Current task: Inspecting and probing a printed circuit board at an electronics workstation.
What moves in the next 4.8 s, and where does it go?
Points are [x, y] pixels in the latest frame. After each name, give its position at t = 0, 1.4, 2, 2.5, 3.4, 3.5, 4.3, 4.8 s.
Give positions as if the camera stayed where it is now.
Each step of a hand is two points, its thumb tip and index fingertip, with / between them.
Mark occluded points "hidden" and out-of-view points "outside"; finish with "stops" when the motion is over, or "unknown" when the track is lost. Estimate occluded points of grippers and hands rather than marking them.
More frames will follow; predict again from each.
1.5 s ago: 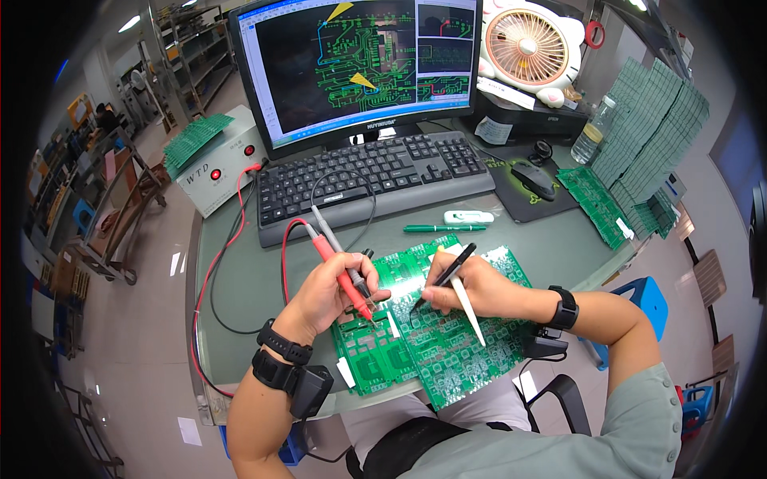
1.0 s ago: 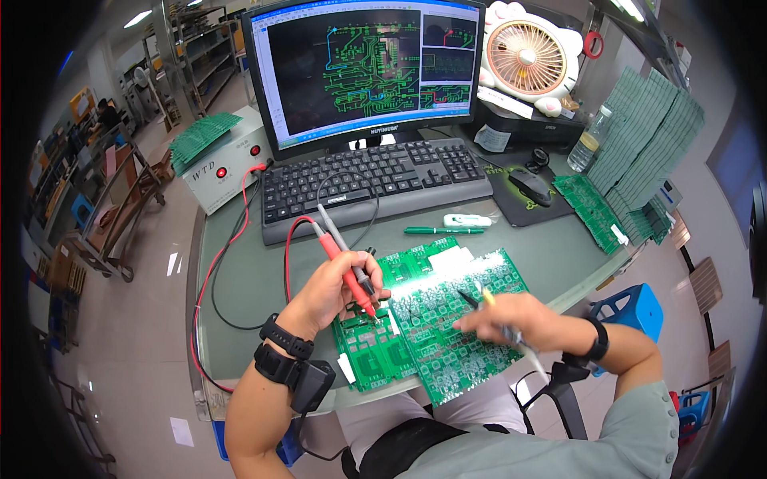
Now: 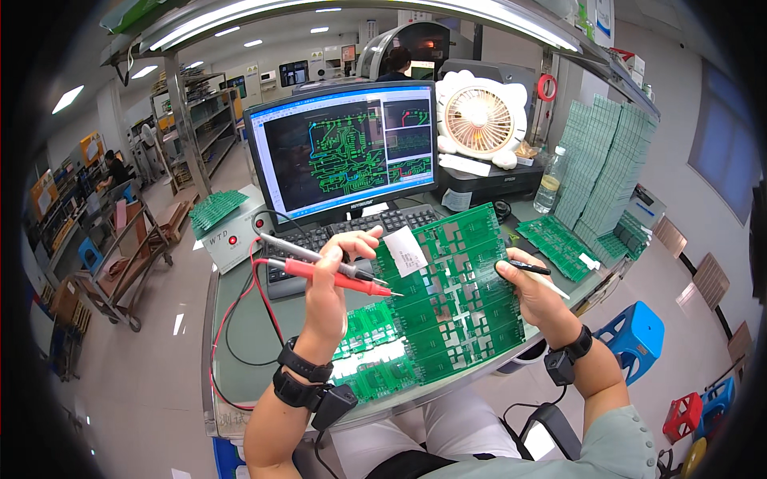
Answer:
red test probe: [338, 279] [348, 354] [350, 365] [352, 364] [350, 356] [351, 355] [359, 324] [356, 342]
gray test probe: [314, 257] [360, 339] [362, 351] [363, 346] [362, 339] [363, 337] [365, 303] [367, 323]
black marker pen: [529, 267] [439, 286] [444, 304] [442, 322] [408, 319] [402, 316] [480, 278] [473, 274]
white scraper pen with yellow tip: [543, 280] [460, 284] [455, 305] [449, 322] [435, 327] [427, 330] [486, 270] [454, 298]
green circuit board panel: [453, 291] [386, 369] [389, 363] [391, 364] [382, 387] [382, 388] [407, 356] [400, 355]
left hand: [333, 248]/[368, 258] [374, 356]/[367, 374] [374, 368]/[369, 376] [377, 364]/[370, 375] [372, 358]/[370, 382] [374, 357]/[372, 380] [382, 323]/[379, 338] [380, 341]/[381, 368]
right hand: [501, 265]/[490, 258] [427, 275]/[433, 302] [423, 311]/[427, 316] [418, 336]/[422, 330] [396, 329]/[393, 326] [385, 333]/[385, 332] [469, 264]/[484, 266] [429, 310]/[423, 308]

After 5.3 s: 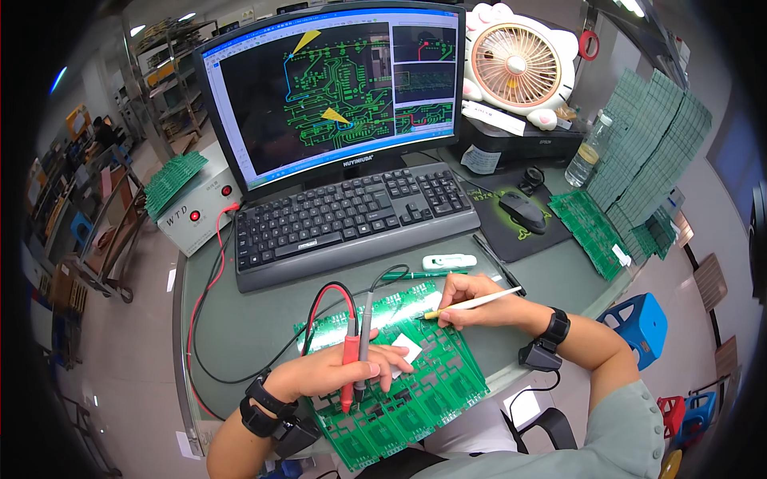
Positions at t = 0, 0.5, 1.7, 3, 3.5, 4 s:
red test probe: [350, 368] [351, 368] [377, 355] [258, 304] [291, 317] [289, 318]
gray test probe: [364, 341] [365, 340] [388, 329] [246, 279] [283, 283] [285, 290]
white scraper pen with yellow tip: [473, 302] [479, 307] [474, 388] [560, 263] [453, 299] [453, 299]
green circuit board panel: [401, 389] [403, 392] [391, 384] [586, 235] stops
left hand: [381, 369]/[387, 393] [380, 368]/[385, 391] [397, 351]/[394, 359] [259, 274]/[284, 291] [303, 295]/[311, 320] [300, 291]/[310, 316]
right hand: [443, 315]/[450, 311] [445, 317]/[453, 311] [460, 420]/[441, 388] [531, 262]/[534, 235] [496, 268]/[470, 241] [629, 346]/[608, 315]

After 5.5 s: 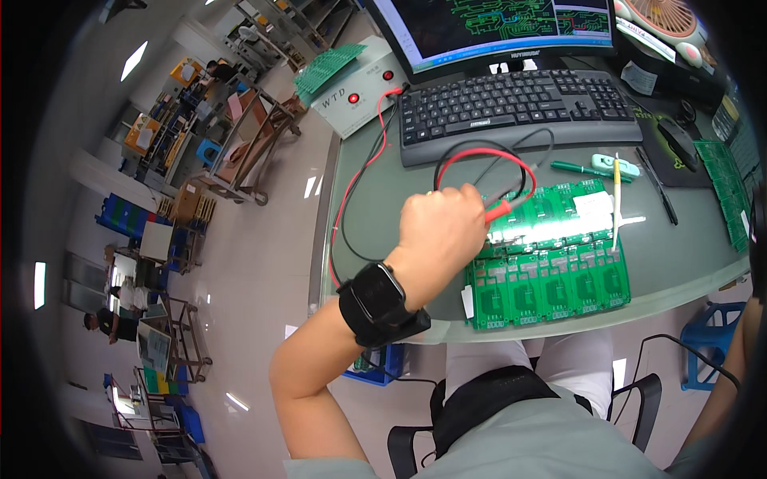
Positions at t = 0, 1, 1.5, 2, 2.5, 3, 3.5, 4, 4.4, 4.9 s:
red test probe: [494, 214] [421, 164] [424, 167] [422, 167] [419, 170] [425, 173] [467, 184] [483, 199] stops
gray test probe: hidden [417, 140] [417, 139] [418, 142] [415, 140] [421, 149] [456, 162] [472, 177] [479, 182] [479, 181]
white scraper pen with yellow tip: [617, 202] [617, 202] [617, 202] [617, 202] [617, 202] [612, 205] [684, 154] [674, 110] [635, 115] [619, 105]
left hand: [480, 217]/[456, 212] [426, 133]/[437, 156] [429, 134]/[439, 157] [429, 134]/[439, 158] [424, 135]/[435, 160] [430, 140]/[439, 165] [480, 161]/[488, 174] [508, 199]/[508, 196] stops
right hand: [733, 302]/[724, 273] [729, 321]/[722, 293] [727, 314]/[719, 291] [725, 308]/[717, 288] unknown

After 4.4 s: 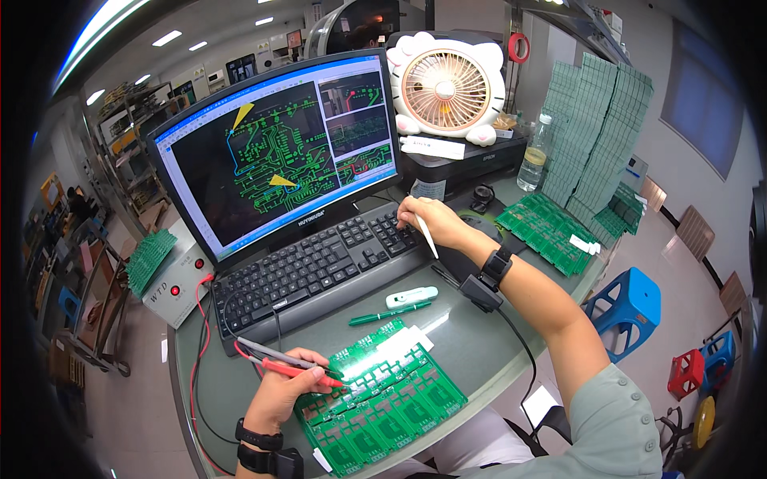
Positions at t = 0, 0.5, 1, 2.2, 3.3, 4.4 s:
red test probe: [302, 374] [303, 374] [303, 373] [282, 345] [276, 343] [251, 380]
gray test probe: [291, 360] [291, 360] [289, 358] [262, 328] [256, 322] [242, 362]
white scraper pen with yellow tip: [425, 234] [408, 231] [415, 246] [464, 238] [466, 242] [503, 404]
left hand: [321, 368]/[322, 364] [322, 368]/[323, 364] [324, 368]/[326, 363] [278, 322]/[296, 327] [270, 319]/[289, 332] [243, 351]/[271, 372]
right hand: [403, 217]/[404, 216] [390, 213]/[392, 211] [398, 233]/[402, 230] [444, 219]/[441, 218] [439, 225]/[438, 219] [473, 419]/[472, 403]

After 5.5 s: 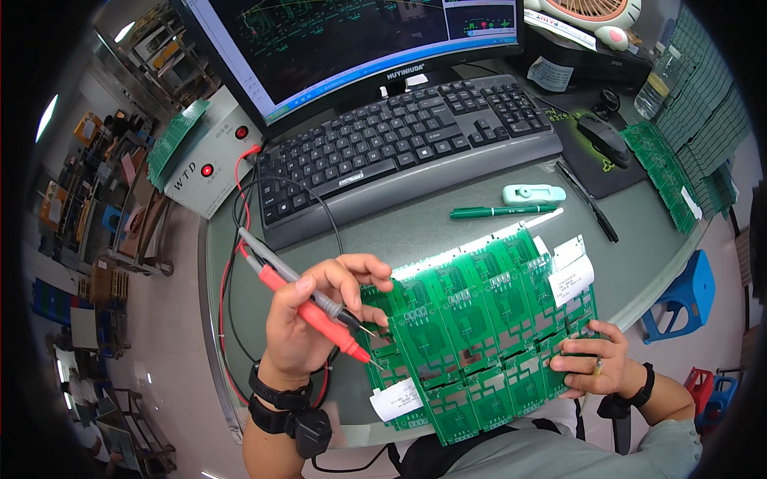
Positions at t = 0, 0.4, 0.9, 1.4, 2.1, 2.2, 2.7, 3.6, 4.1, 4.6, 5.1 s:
red test probe: [315, 315] [317, 314] [322, 316] [334, 313] [344, 314] [342, 309] [335, 301] [342, 315] stops
gray test probe: [302, 283] [303, 283] [306, 282] [321, 281] [355, 226] [444, 227] [476, 257] [477, 260] [480, 263] stops
white scraper pen with yellow tip: [596, 370] [596, 368] [597, 367] [604, 357] [409, 225] [516, 218] [534, 272] [521, 273] [520, 277] stops
green circuit board panel: [494, 338] [495, 337] [490, 338] [491, 333] [501, 360] stops
left hand: [302, 271]/[352, 309] [305, 270]/[353, 309] [311, 274]/[359, 311] [334, 280]/[379, 305] [327, 269]/[385, 285] [313, 266]/[375, 299] [313, 277]/[364, 308] [387, 324]/[362, 303] [390, 322]/[369, 305] stops
right hand: [560, 393]/[574, 380] [560, 393]/[575, 378] [559, 394]/[576, 377] [564, 381]/[568, 355] [341, 235]/[362, 244] [424, 233]/[436, 237] [470, 280]/[463, 266] [469, 284]/[461, 278] [468, 287]/[464, 280] stops

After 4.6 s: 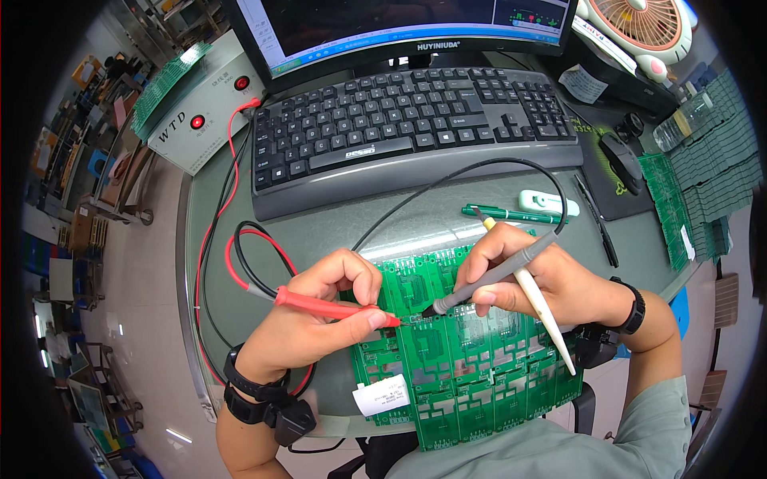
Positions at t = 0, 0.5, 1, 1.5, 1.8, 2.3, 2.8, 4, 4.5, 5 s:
red test probe: [337, 309] [339, 309] [383, 324] [310, 240] [351, 207] [303, 300] [378, 321] [397, 359] [400, 364] [394, 372]
gray test probe: [494, 274] [491, 276] [454, 266] [295, 217] [339, 184] [278, 270] [371, 280] [397, 322] [402, 311] [544, 254]
white scraper pen with yellow tip: [532, 296] [528, 297] [506, 310] [574, 397] [540, 385] [658, 356] [674, 302] [634, 177] [476, 345] [609, 250]
green circuit board panel: [488, 360] [488, 360] [488, 360] [488, 351] [481, 337] [584, 177] [452, 338] [437, 368] [435, 381] [441, 382]
left hand: [387, 321]/[361, 300] [388, 319]/[363, 302] [426, 344]/[432, 299] [306, 207]/[355, 201] [350, 177]/[378, 184] [253, 245]/[349, 269] [390, 284]/[426, 308] [431, 348]/[431, 353] [424, 346]/[426, 352] [426, 360]/[427, 360]
right hand: [480, 301]/[471, 291] [476, 302]/[471, 288] [448, 307]/[439, 265] [541, 415]/[540, 376] [532, 406]/[525, 390] [646, 312]/[643, 277] [668, 257]/[644, 219] [619, 145]/[624, 132] [410, 339]/[414, 315] [558, 243]/[551, 243]

